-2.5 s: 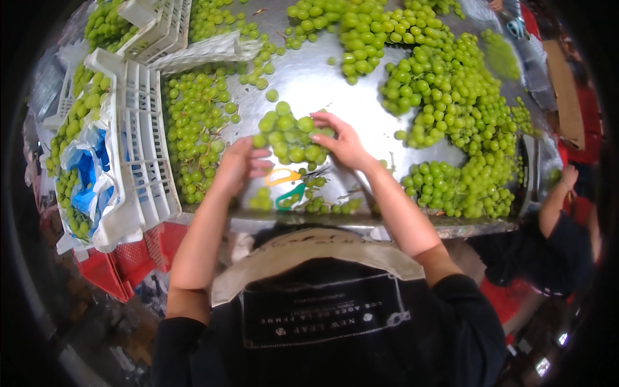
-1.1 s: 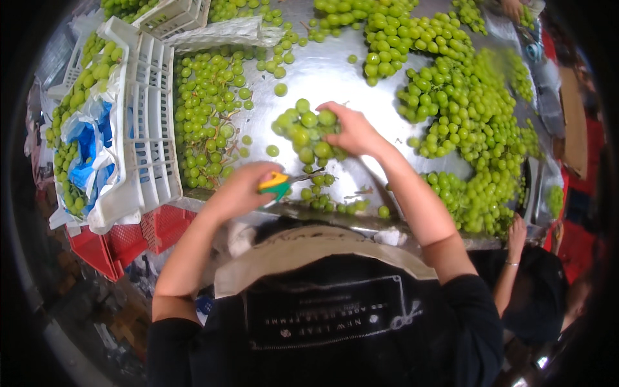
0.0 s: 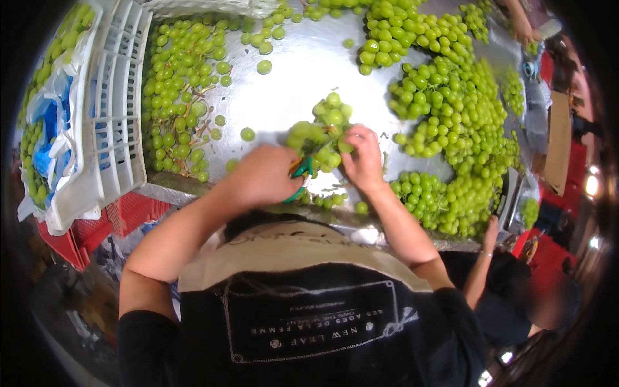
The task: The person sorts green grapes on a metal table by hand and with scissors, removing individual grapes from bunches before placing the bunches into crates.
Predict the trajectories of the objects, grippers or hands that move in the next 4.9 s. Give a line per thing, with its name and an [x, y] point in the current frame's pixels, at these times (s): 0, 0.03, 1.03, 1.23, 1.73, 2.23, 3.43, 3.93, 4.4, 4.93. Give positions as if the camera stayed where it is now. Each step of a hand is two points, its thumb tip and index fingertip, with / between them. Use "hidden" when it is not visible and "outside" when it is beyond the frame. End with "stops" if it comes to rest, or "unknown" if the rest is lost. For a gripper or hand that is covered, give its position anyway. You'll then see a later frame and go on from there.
scissors with yellow and green handles: [305, 168] [305, 168] [307, 168] [293, 174] [279, 177] hidden [269, 182] stops
small sprig of green grapes: hidden hidden hidden hidden [384, 172] [400, 185] [392, 133] [383, 138] [391, 138] [423, 140]
left hand: [297, 178]/[292, 168] [296, 179]/[292, 168] [301, 173]/[300, 165] [290, 182]/[292, 167] [269, 183]/[279, 161] [376, 180]/[389, 155] [373, 140]/[399, 105] [361, 121]/[371, 104] [353, 97]/[362, 91] [324, 155]/[319, 149]
right hand: [346, 148]/[348, 138] [346, 148]/[348, 139] [342, 146]/[345, 138] [349, 143]/[355, 136] [381, 163]/[418, 166] [397, 175]/[442, 163] [391, 134]/[395, 104] [397, 141]/[395, 106] [402, 148]/[415, 115] [429, 145]/[438, 123]

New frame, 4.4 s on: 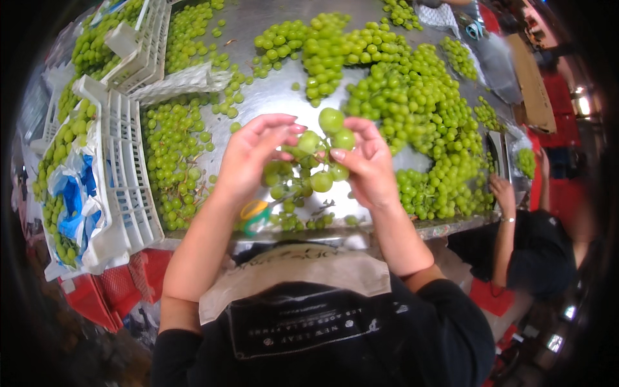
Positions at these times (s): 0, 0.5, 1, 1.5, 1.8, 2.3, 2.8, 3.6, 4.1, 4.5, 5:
scissors with yellow and green handles: [258, 215] [258, 215] [266, 210] [271, 188] [278, 188] [268, 186] [227, 180] [217, 188] stops
bunch of green grapes: [288, 177] [288, 177] [288, 177] [288, 177] [288, 177] [288, 177] [288, 177] [288, 177] [292, 161] [301, 153] [323, 150]
small sprig of green grapes: [326, 147] [363, 139] [341, 142] [325, 156] [321, 159] [339, 161] [478, 187] hidden hidden hidden hidden
left hand: [284, 129]/[294, 123] [293, 181]/[288, 178] [255, 223]/[256, 209] [260, 208]/[265, 186] [265, 206]/[273, 181] [250, 201]/[257, 177] [216, 193]/[213, 182] [270, 180]/[259, 165] [299, 207]/[294, 174] [276, 202]/[268, 177] [249, 198]/[243, 178]
right hand: [335, 150]/[341, 122] [368, 140]/[371, 120] [349, 140]/[350, 125] [335, 151]/[330, 133] [331, 155]/[320, 139] [349, 157]/[351, 137] [481, 184]/[484, 186] [320, 171]/[321, 164] [305, 164]/[309, 165] [336, 146]/[328, 147] [352, 142]/[342, 140]

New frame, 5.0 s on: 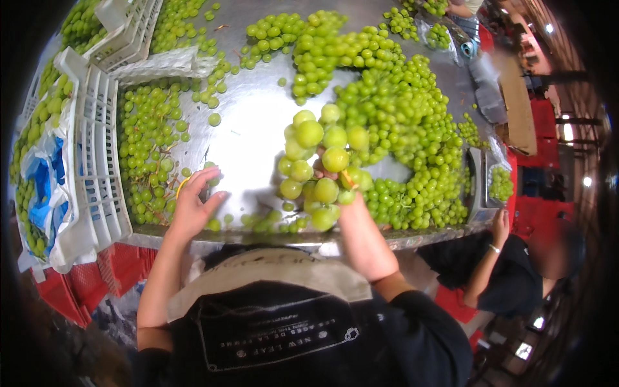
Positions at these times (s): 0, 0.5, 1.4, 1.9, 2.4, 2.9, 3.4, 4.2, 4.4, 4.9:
scissors with yellow and green handles: [186, 184] [186, 184] [186, 184] [186, 184] [199, 183] [198, 180] [198, 181] [248, 196] [252, 198] [267, 190]
bunch of green grapes: [322, 163] [305, 156] [302, 142] [293, 147] [270, 150] [279, 153] stops
left hand: [223, 196]/[218, 174] [239, 188]/[237, 168] [201, 200]/[195, 188] [244, 179]/[239, 161] [195, 198]/[190, 185] [190, 197]/[182, 176] [189, 198]/[180, 175] [243, 218]/[244, 198] [248, 215]/[249, 204] [263, 203]/[257, 199]
right hand: [337, 148]/[328, 144] [327, 143]/[311, 136] [314, 145]/[315, 135] [296, 156]/[295, 146] [279, 162]/[280, 150] [272, 191]/[279, 160] [280, 205]/[269, 185] [294, 197]/[295, 177] [294, 189]/[299, 169] [294, 189]/[301, 172]

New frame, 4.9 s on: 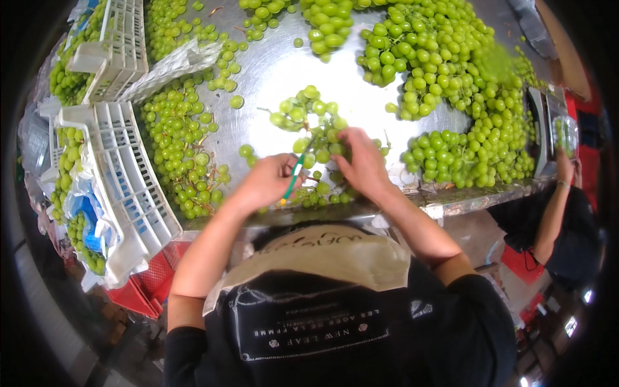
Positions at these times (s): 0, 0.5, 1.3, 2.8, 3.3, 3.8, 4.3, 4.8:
scissors with yellow and green handles: [296, 172] [292, 176] [310, 184] [254, 168] hidden hidden hidden [264, 166]
small cluster of green grapes: hidden hidden hidden [330, 149] [357, 112] [350, 120] [245, 117] [47, 108]
left hand: [305, 179]/[298, 174] [302, 179]/[295, 177] [319, 171]/[306, 161] [269, 183]/[253, 159] [272, 110]/[300, 62] [275, 122]/[303, 81] [218, 112]/[243, 84] [33, 115]/[40, 102]
right hand: [339, 156]/[343, 137] [338, 151]/[339, 132] [309, 159]/[298, 174] [344, 144]/[350, 138] [364, 93]/[321, 98] [353, 105]/[316, 111] [306, 131]/[298, 98] [358, 106]/[359, 80]

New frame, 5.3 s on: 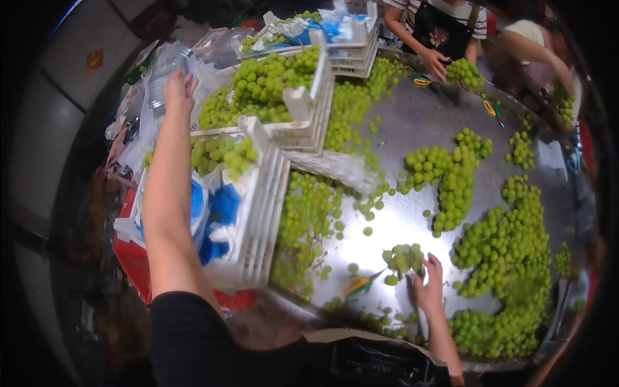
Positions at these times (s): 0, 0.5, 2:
bunch of green grapes: [403, 260] [403, 260] [438, 276]
left hand: [179, 69]/[181, 69] [324, 308]/[338, 298] [355, 291]/[366, 279]
right hand: [415, 278]/[423, 259] [420, 274]/[424, 261] [445, 280]/[444, 266]

